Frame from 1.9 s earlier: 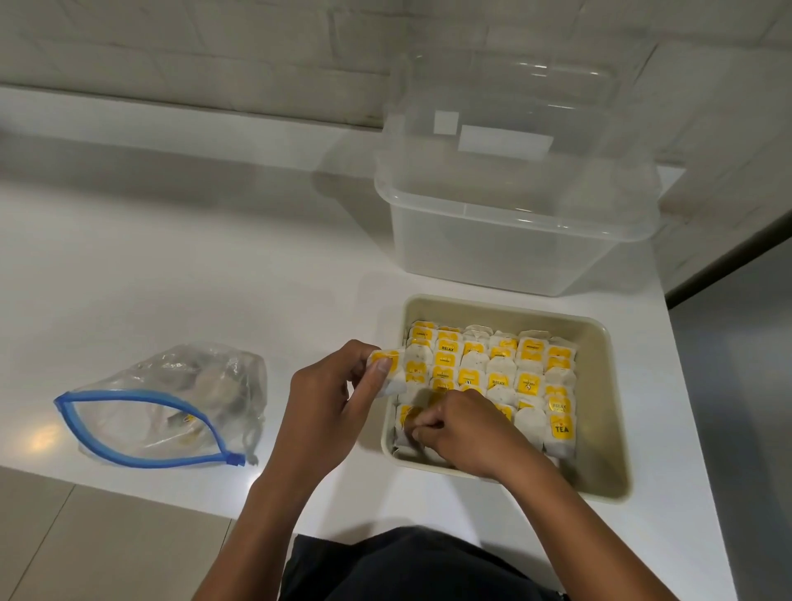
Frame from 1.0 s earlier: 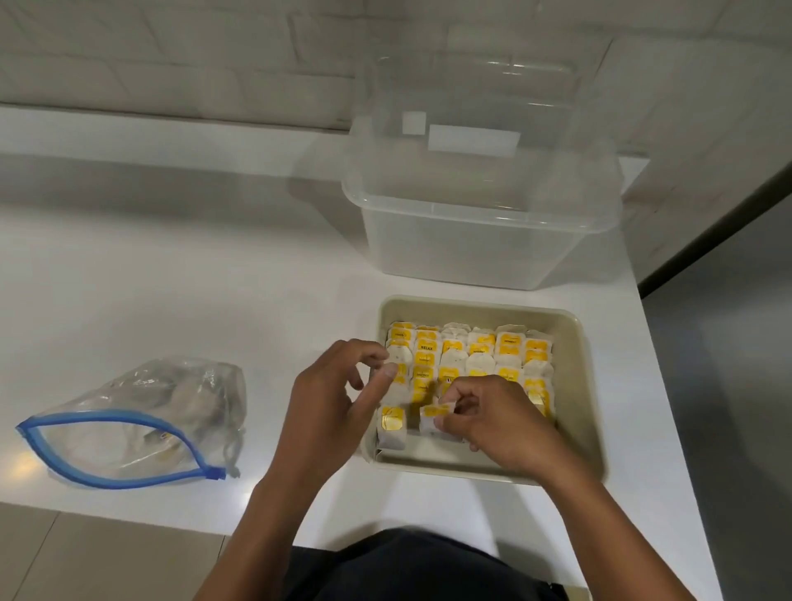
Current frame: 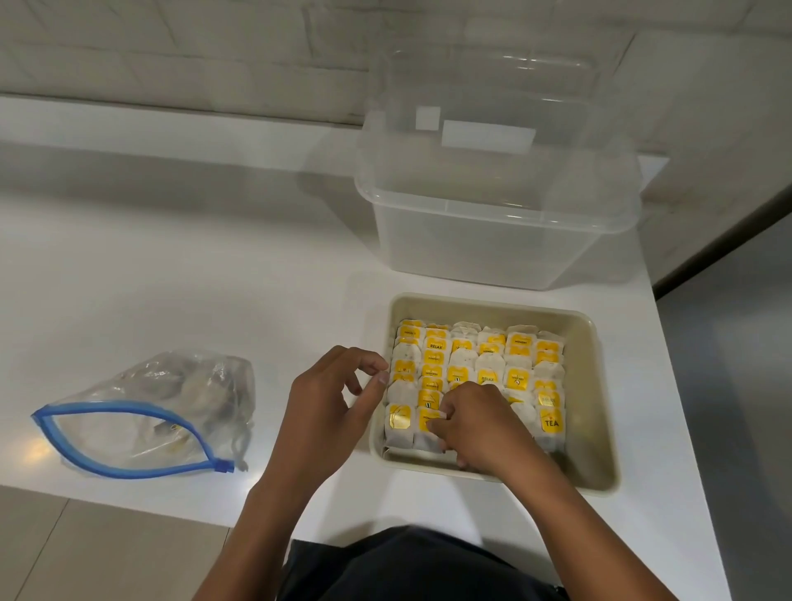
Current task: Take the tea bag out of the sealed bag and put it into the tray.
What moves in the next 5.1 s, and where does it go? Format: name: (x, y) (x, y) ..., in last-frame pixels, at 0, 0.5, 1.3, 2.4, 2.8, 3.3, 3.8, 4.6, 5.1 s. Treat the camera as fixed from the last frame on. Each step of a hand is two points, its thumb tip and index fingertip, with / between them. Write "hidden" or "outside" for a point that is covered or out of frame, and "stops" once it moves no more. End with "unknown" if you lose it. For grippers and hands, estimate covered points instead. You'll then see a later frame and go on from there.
clear zip bag with blue seal: (156, 414) (156, 414) (156, 414) (179, 401) (172, 395) (153, 404) (175, 395) stops
tea bag with yellow tag: hidden hidden hidden hidden (150, 426) (108, 441) (91, 472) (40, 461) (65, 462)
left hand: (381, 376)/(385, 374) (380, 377)/(384, 376) (288, 419)/(294, 421) (116, 477)/(85, 410) (110, 452)/(62, 397) (71, 458)/(40, 428) (78, 477)/(75, 465) (43, 450)/(42, 452) (67, 454)/(83, 441)
right hand: (435, 420)/(453, 433) (429, 425)/(449, 427) (314, 412)/(318, 426) (172, 438)/(172, 407) (159, 432)/(151, 425) (92, 412)/(115, 416) (95, 448)/(98, 442) (130, 420)/(128, 400) (187, 389)/(188, 390)

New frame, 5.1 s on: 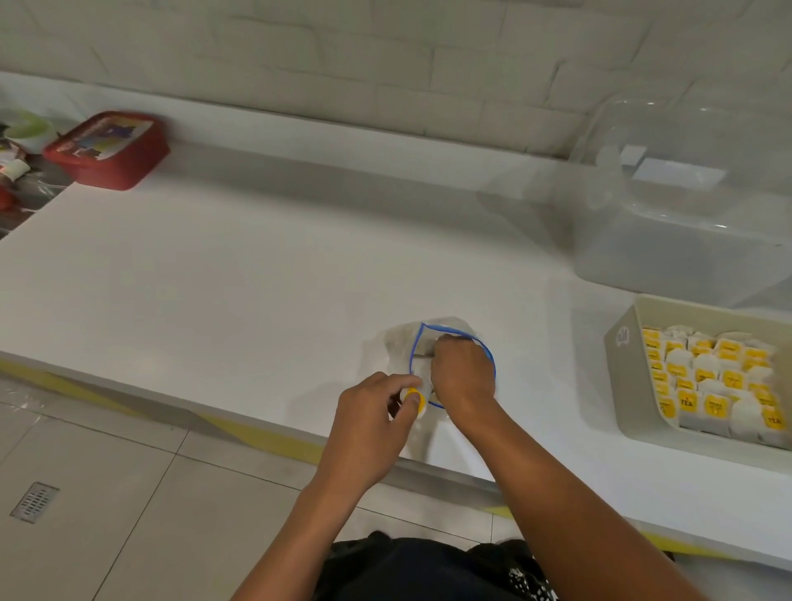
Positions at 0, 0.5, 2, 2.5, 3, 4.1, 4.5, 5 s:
tea bag with yellow tag: (413, 400) (418, 387) (739, 377) (718, 370) (761, 422) (745, 433) (726, 433) (728, 429)
tea bag with yellow tag: hidden (451, 365) (720, 433) (693, 422) hidden (718, 404) stops
left hand: (416, 394)/(426, 384) (408, 375)/(433, 371) (736, 376)/(740, 353) (715, 369)/(720, 362) (764, 424)/(763, 421) (703, 410)/(692, 398) (695, 403)/(686, 401) (698, 393)/(692, 391)
right hand: (453, 359)/(444, 362) (465, 347)/(449, 357) (735, 421)/(724, 431) (699, 406)/(690, 404) (766, 381)/(748, 375) (754, 434)/(766, 433) (732, 424)/(744, 426) (729, 415)/(750, 418)

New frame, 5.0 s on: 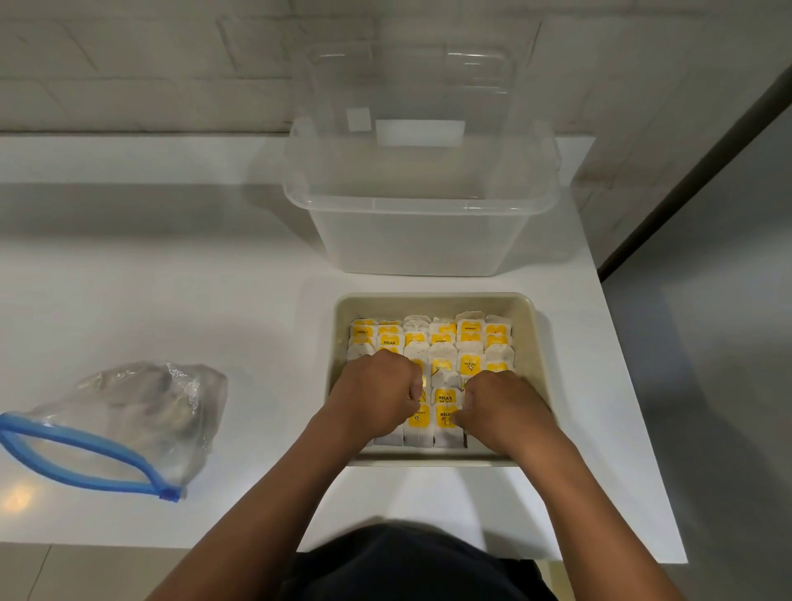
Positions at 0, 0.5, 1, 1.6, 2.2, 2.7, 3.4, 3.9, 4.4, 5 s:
clear zip bag with blue seal: (121, 426) (121, 426) (121, 426) (116, 431) (122, 427) (106, 447) (117, 448) stops
tea bag with yellow tag: hidden hidden hidden hidden hidden (57, 444) outside (32, 437) (217, 401) (404, 389)
tea bag with yellow tag: hidden hidden hidden hidden hidden hidden outside (76, 453) (310, 410) (479, 422)
left hand: (417, 393)/(417, 390) (337, 375)/(336, 373) (65, 466)/(63, 468) (48, 472)/(24, 430) (25, 468)/(23, 422) (23, 460)/(20, 419) outside (34, 417)/(27, 424) (217, 379)/(217, 395) (414, 387)/(414, 390)
right hand: (452, 409)/(469, 410) (360, 378)/(358, 382) (77, 463)/(68, 480) (104, 446)/(113, 385) (109, 434)/(106, 436) (58, 449)/(74, 460) (18, 450)/(6, 454) (92, 428)/(101, 438) (315, 390)/(315, 399) (486, 404)/(470, 407)

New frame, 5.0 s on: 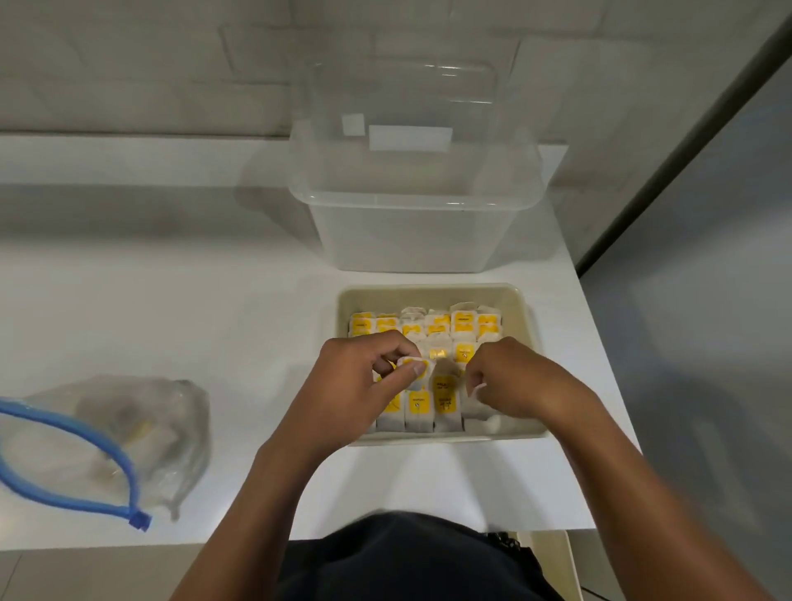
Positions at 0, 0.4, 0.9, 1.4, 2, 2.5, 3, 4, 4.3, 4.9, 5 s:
tea bag with yellow tag: (412, 368) (414, 359) (420, 362) (419, 367) (425, 389) (482, 377) (488, 386) (499, 401) stops
left hand: (421, 366)/(422, 369) (422, 362)/(419, 361) (427, 361)/(422, 360) (428, 369)/(423, 366) (436, 398)/(429, 370) (481, 376)/(467, 382) (496, 387)/(491, 385) (499, 398)/(500, 382) (507, 402)/(508, 381) (502, 407)/(496, 353) (496, 398)/(492, 349)
right hand: (483, 387)/(467, 391) (478, 396)/(465, 405) (476, 397)/(461, 398) (469, 383)/(460, 374) (457, 373)/(449, 362) (521, 330)/(513, 334) (519, 339)/(511, 341) (541, 333)/(535, 333) stops

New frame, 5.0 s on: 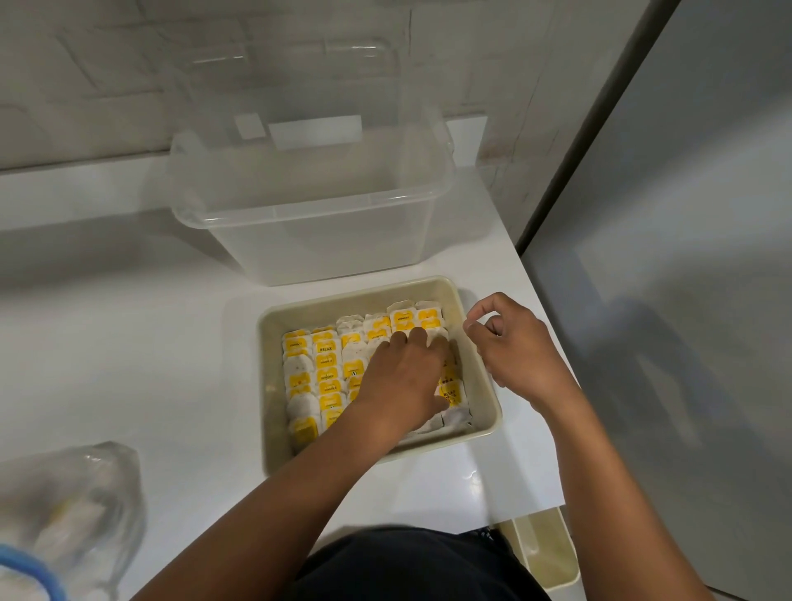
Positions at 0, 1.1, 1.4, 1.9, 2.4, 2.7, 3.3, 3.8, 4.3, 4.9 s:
clear zip bag with blue seal: (67, 520) (67, 520) (67, 520) (52, 510) (13, 523) outside outside stops
tea bag with yellow tag: hidden hidden hidden hidden hidden hidden outside outside outside (238, 418)
tea bag with yellow tag: hidden hidden hidden hidden hidden hidden hidden outside (87, 463) (313, 431)
left hand: (445, 396)/(435, 344) (106, 476)/(91, 480) outside outside outside outside outside outside outside (231, 413)/(223, 416)
right hand: (473, 321)/(469, 321) (148, 458)/(126, 478) outside (4, 545)/(20, 531) outside outside outside outside (116, 456)/(105, 458) (322, 418)/(316, 425)

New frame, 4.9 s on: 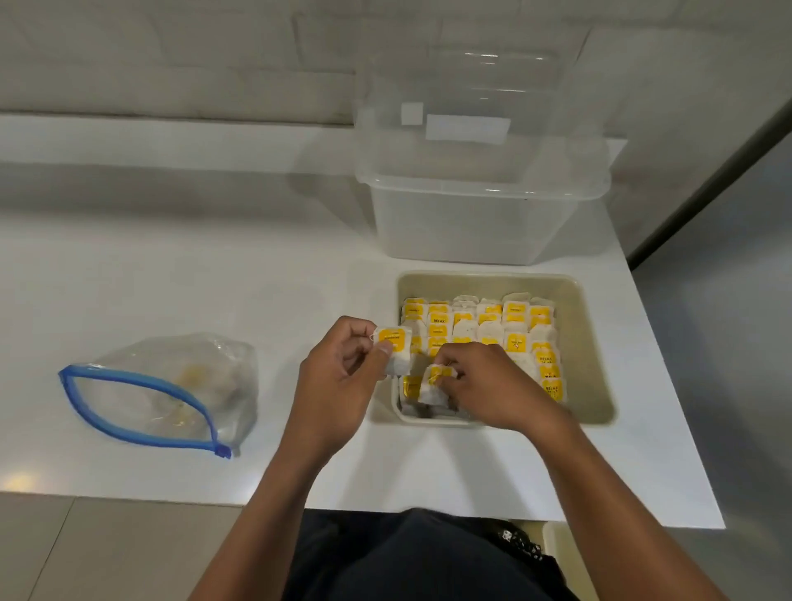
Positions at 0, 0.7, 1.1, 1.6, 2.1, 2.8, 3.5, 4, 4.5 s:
tea bag with yellow tag: (392, 348) (384, 329) (386, 333) (415, 338) (453, 395) (444, 403) stops
tea bag with yellow tag: (436, 383) (419, 402) stops
left hand: (386, 343)/(381, 343) (378, 323)/(373, 326) (380, 329)/(375, 332) (408, 334)/(404, 334) (413, 344)/(417, 322) (414, 347)/(417, 334) (412, 344)/(418, 336) (413, 344)/(418, 336) (390, 344)/(398, 334)
right hand: (441, 376)/(435, 380) (420, 399)/(417, 394) (416, 402)/(416, 397) (441, 349)/(431, 340) (460, 398)/(460, 395) (448, 402)/(448, 395) (451, 411)/(459, 399) (443, 410)/(460, 400) (481, 363)/(481, 371)

